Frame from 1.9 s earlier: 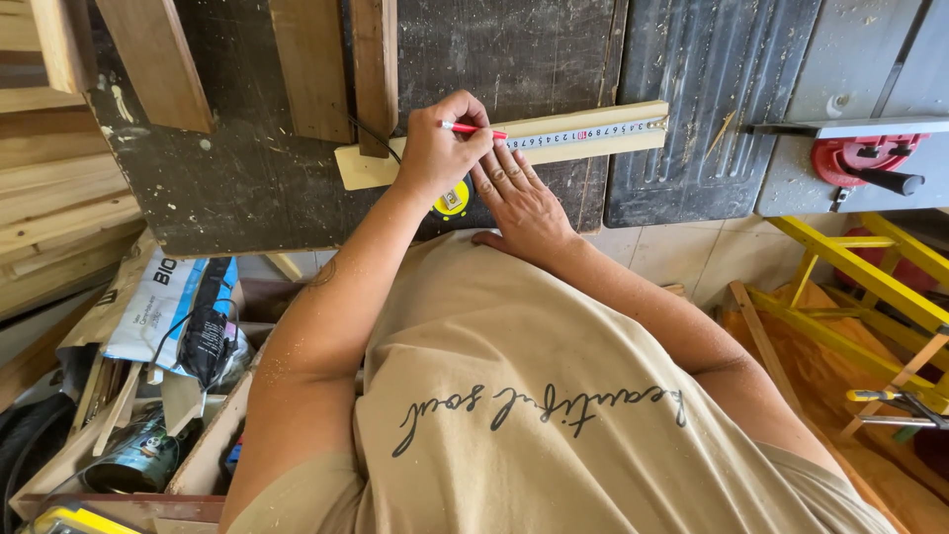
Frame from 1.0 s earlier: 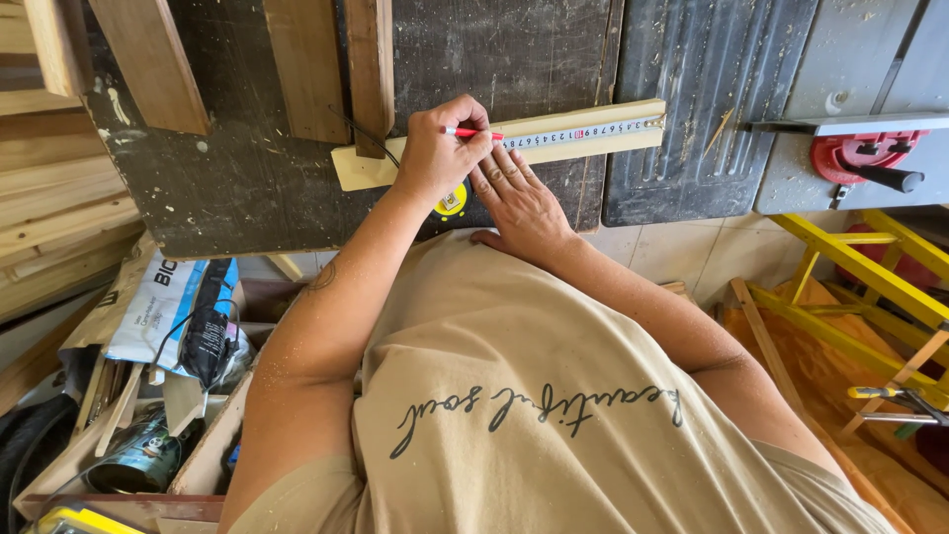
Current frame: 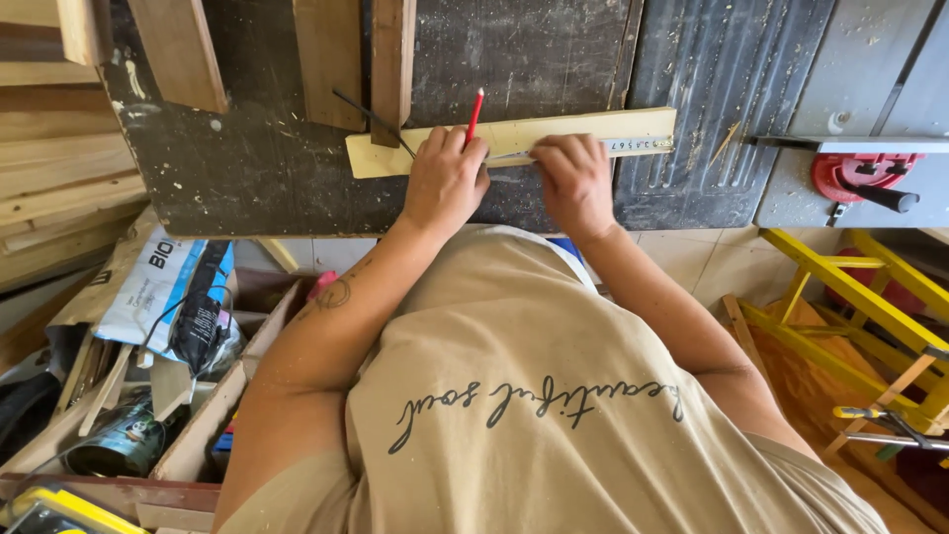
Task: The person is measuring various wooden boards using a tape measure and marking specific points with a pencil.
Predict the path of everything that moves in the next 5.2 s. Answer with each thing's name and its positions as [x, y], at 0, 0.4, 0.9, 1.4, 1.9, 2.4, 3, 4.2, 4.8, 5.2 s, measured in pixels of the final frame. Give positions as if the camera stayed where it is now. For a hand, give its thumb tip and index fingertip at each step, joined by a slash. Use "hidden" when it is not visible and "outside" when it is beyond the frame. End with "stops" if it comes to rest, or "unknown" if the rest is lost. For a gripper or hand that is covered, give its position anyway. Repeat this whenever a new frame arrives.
red pencil: [474, 117] [472, 138] [491, 164] [411, 106] [447, 90] [475, 85] [479, 76] stops
black and yellow tape measure: [480, 185] [471, 210] [534, 231] [539, 224] [538, 275] [530, 263] [519, 245] stops
left hand: [480, 169]/[480, 156] [485, 183]/[485, 180] [541, 207]/[515, 199] [475, 152]/[462, 118] [456, 140]/[472, 122] [485, 130]/[488, 121] [499, 126]/[496, 124] [494, 126]/[498, 122] [494, 126]/[498, 122] [501, 125]/[504, 121]
right hand: [539, 160]/[530, 154] [594, 163]/[628, 156] [543, 190]/[534, 199] [535, 217]/[534, 219] [521, 223]/[521, 239] [510, 199]/[503, 220] [504, 177]/[491, 193] [501, 175]/[494, 196] stops

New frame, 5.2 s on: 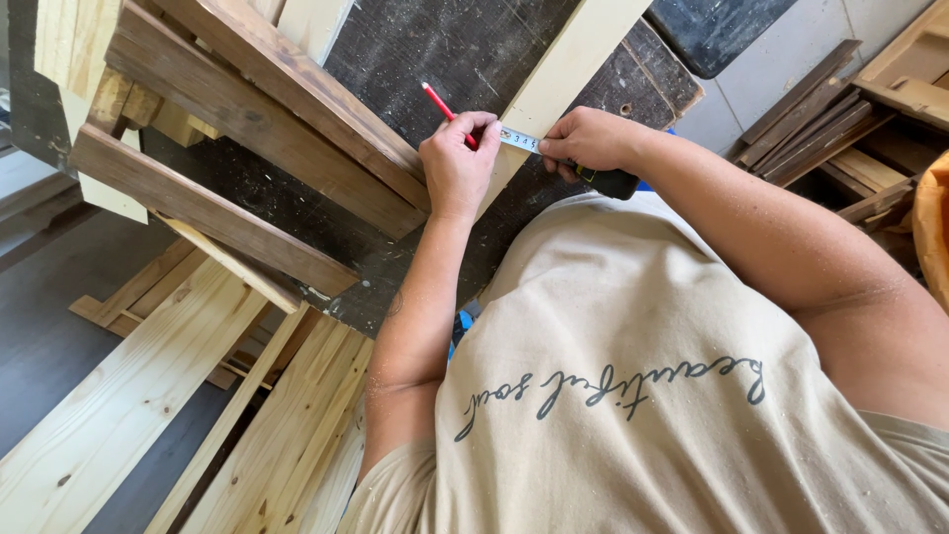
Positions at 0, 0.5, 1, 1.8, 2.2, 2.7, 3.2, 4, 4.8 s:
red pencil: [446, 113] [454, 100] [457, 94] [457, 94] [447, 104] [470, 134] [482, 115] [491, 117] [498, 117]
left hand: [495, 124]/[493, 119] [501, 114]/[502, 108] [505, 109]/[506, 103] [506, 108]/[506, 104] [501, 112]/[475, 95] [486, 122]/[494, 76] [494, 103]/[493, 112] [512, 108]/[507, 113] [519, 109]/[513, 114]
right hand: [540, 149]/[550, 172] [549, 140]/[557, 163] [553, 134]/[560, 157] [550, 131]/[561, 157] stops

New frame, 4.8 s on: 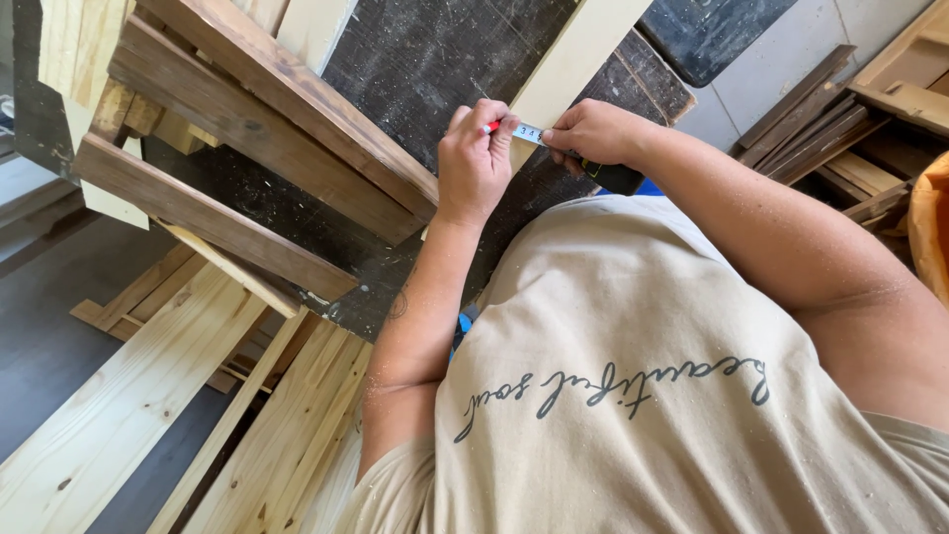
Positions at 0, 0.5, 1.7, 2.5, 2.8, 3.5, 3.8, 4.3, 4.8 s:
red pencil: [492, 126] [486, 126] [493, 126] [450, 125] [425, 177] [450, 168] [463, 147] [486, 218] [503, 284]
black and yellow tape measure: [618, 177] [617, 178] [615, 177] [612, 179] [616, 209] [633, 212] [661, 185] [610, 19] [526, 32]
thin pale wooden board: [558, 82] [558, 82] [558, 82] [558, 82] [558, 82] [539, 98] [538, 96] [540, 141] [539, 144]
left hand: [513, 118]/[508, 123] [502, 117]/[500, 121] [515, 119]/[507, 121] [469, 117]/[465, 116] [443, 175]/[450, 169] [498, 211]/[471, 182] [491, 186]/[483, 158] [514, 233]/[500, 216] [529, 283]/[513, 277]
right hand: [540, 137]/[561, 165] [540, 138]/[561, 166] [540, 137]/[561, 165] [540, 136]/[561, 165] [547, 175]/[557, 202] [593, 183]/[590, 184] [622, 172]/[610, 169] [610, 64]/[587, 9] [547, 57]/[491, 31]

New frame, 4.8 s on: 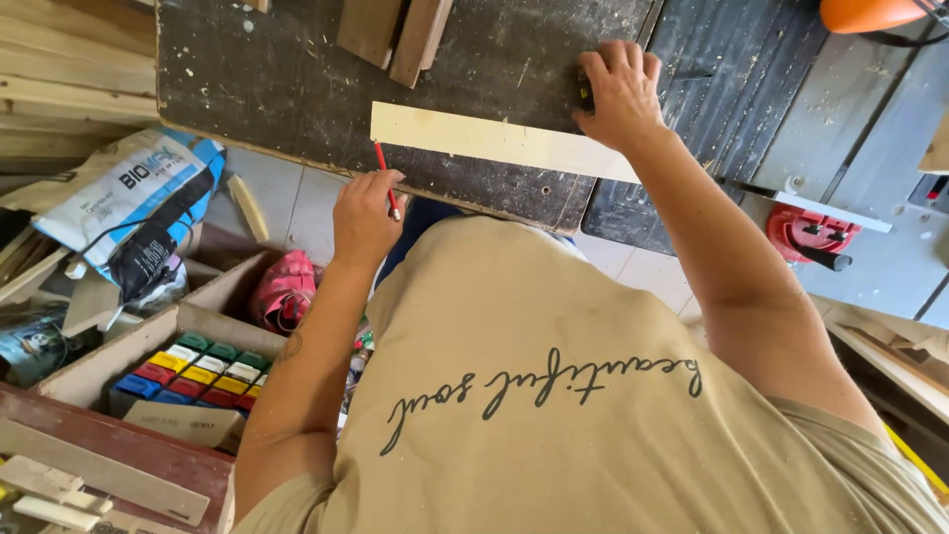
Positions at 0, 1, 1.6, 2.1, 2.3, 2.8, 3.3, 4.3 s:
red pencil: [385, 175] [363, 99] [356, 106] [409, 134] [434, 147] outside hidden hidden
black and yellow tape measure: [587, 89] [608, 90] [608, 90] [602, 94] [605, 97] [652, 184] [638, 222] [410, 36]
thin pale wooden board: [512, 144] [488, 153] [495, 156] stops
brown wooden frame with notched rail: [371, 27] [371, 27] [371, 27] [371, 27] [371, 27] [371, 27] [373, 5] outside
left hand: [399, 198]/[399, 179] [365, 140]/[371, 104] [377, 146]/[368, 111] [447, 162]/[439, 170] [437, 144]/[434, 146] outside unknown
right hand: [576, 114]/[580, 61] [539, 194]/[547, 151] [535, 174]/[558, 143] [587, 130]/[603, 68] [586, 123]/[616, 71] [669, 179]/[664, 165] [667, 221]/[653, 198] [381, 110]/outside

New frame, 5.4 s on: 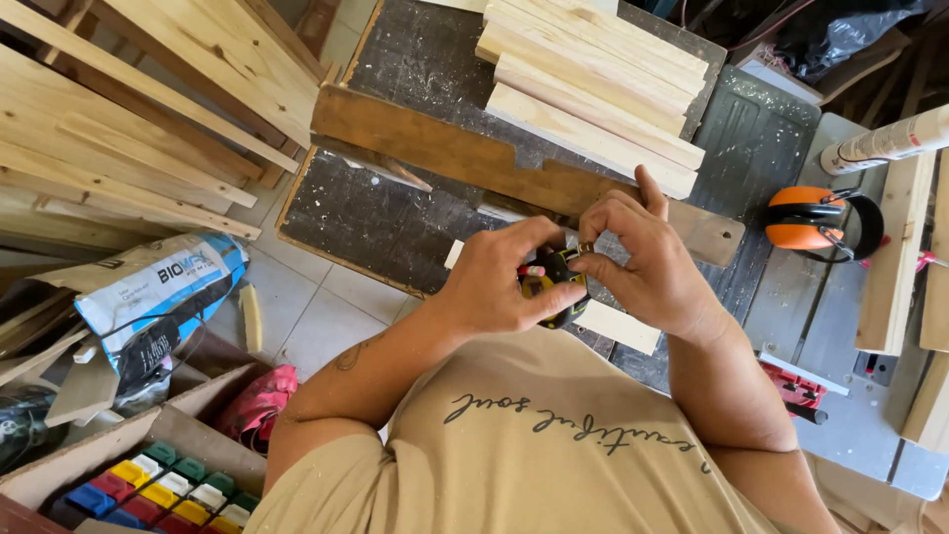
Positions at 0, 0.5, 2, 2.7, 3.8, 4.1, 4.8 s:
black and yellow tape measure: [553, 285] [506, 337] [490, 307] [491, 309] [491, 311] [490, 310] [503, 323]
brown wooden frame with notched rail: [526, 177] [536, 171] [535, 202] [535, 203] [532, 206] [530, 206] [524, 218]
left hand: [577, 295]/[566, 254] [542, 281]/[524, 313] [515, 246]/[518, 281] [515, 250]/[519, 282] [515, 249]/[518, 285] [511, 245]/[514, 279] [525, 258]/[518, 290]
right hand: [566, 266]/[590, 249] [573, 227]/[584, 191] [561, 240]/[565, 203] [561, 240]/[564, 204] [561, 242]/[565, 205] [561, 244]/[564, 207] [556, 253]/[562, 217]

